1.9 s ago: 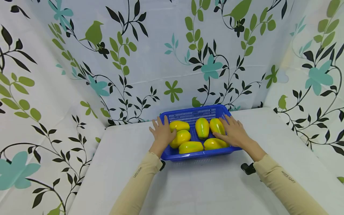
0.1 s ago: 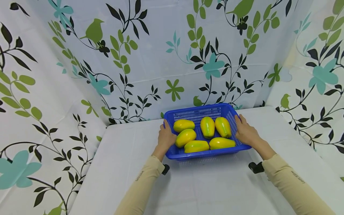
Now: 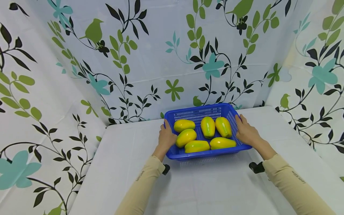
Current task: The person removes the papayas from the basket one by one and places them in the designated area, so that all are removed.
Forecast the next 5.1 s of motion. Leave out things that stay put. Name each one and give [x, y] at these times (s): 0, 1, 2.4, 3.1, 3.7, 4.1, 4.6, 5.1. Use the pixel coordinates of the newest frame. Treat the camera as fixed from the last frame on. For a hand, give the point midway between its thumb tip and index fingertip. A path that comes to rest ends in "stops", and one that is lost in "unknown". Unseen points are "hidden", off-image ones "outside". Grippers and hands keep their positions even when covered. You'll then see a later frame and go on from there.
yellow papaya: [186, 138] [186, 138] [191, 135] [186, 127] [170, 123] [155, 127] [152, 134] [154, 137]
left hand: [167, 127] [183, 124] [189, 133] [184, 126] [169, 121] [154, 126] [152, 132] [154, 136]

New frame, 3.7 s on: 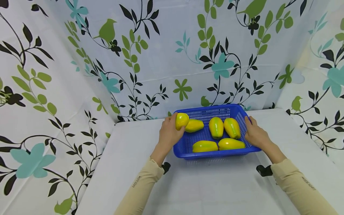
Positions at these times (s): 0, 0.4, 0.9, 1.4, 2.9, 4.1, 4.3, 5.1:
yellow papaya: [180, 121] [164, 125] [161, 132] [162, 135] [159, 136] stops
yellow papaya: [205, 146] [205, 146] [205, 146] [205, 146] [205, 146] [208, 146] [208, 143] [178, 127]
left hand: [177, 120] [162, 124] [160, 131] [161, 134] [203, 133] [208, 144] [208, 141] [178, 127]

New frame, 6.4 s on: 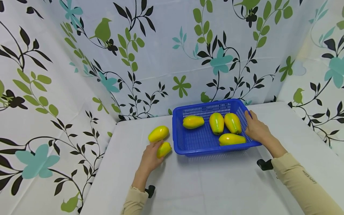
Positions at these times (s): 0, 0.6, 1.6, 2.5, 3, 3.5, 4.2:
yellow papaya: [232, 139] [232, 139] [232, 139] [231, 140] [226, 137] [220, 131] [191, 118]
left hand: [161, 148] [181, 123] [224, 132] [230, 138] [225, 136] [218, 129] [191, 118]

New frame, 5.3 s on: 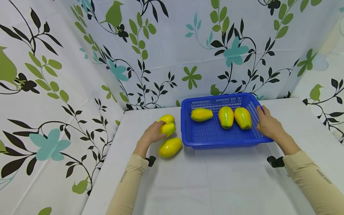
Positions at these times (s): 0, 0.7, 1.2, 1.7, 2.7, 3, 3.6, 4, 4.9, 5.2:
yellow papaya: [202, 115] [202, 115] [202, 115] [202, 115] [202, 115] [202, 115] [203, 116] [207, 123] [207, 115] [199, 108]
left hand: [163, 128] [164, 131] [169, 120] [179, 109] [198, 106] [203, 104] [204, 113] [206, 122] [204, 114] [197, 107]

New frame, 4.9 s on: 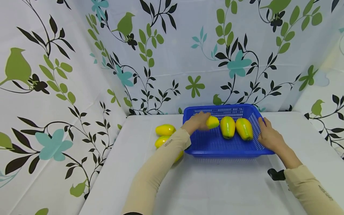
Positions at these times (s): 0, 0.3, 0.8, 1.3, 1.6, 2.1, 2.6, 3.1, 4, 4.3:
yellow papaya: [209, 122] [202, 116] [179, 108] [169, 114] [169, 113] [173, 117] [174, 122] stops
left hand: [207, 122] [200, 115] [177, 107] [167, 114] [168, 113] [171, 117] [172, 120] [176, 112] [202, 105] [213, 111]

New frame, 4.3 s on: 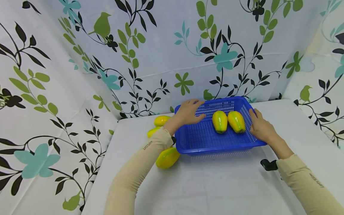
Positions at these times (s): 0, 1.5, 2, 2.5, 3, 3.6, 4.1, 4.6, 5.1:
yellow papaya: [219, 121] [222, 121] [222, 122] [222, 121] [216, 116] [203, 114] [196, 114] [174, 114] [146, 121]
left hand: [202, 109] [224, 121] [223, 122] [223, 124] [217, 120] [205, 118] [197, 119] [176, 117] [149, 123]

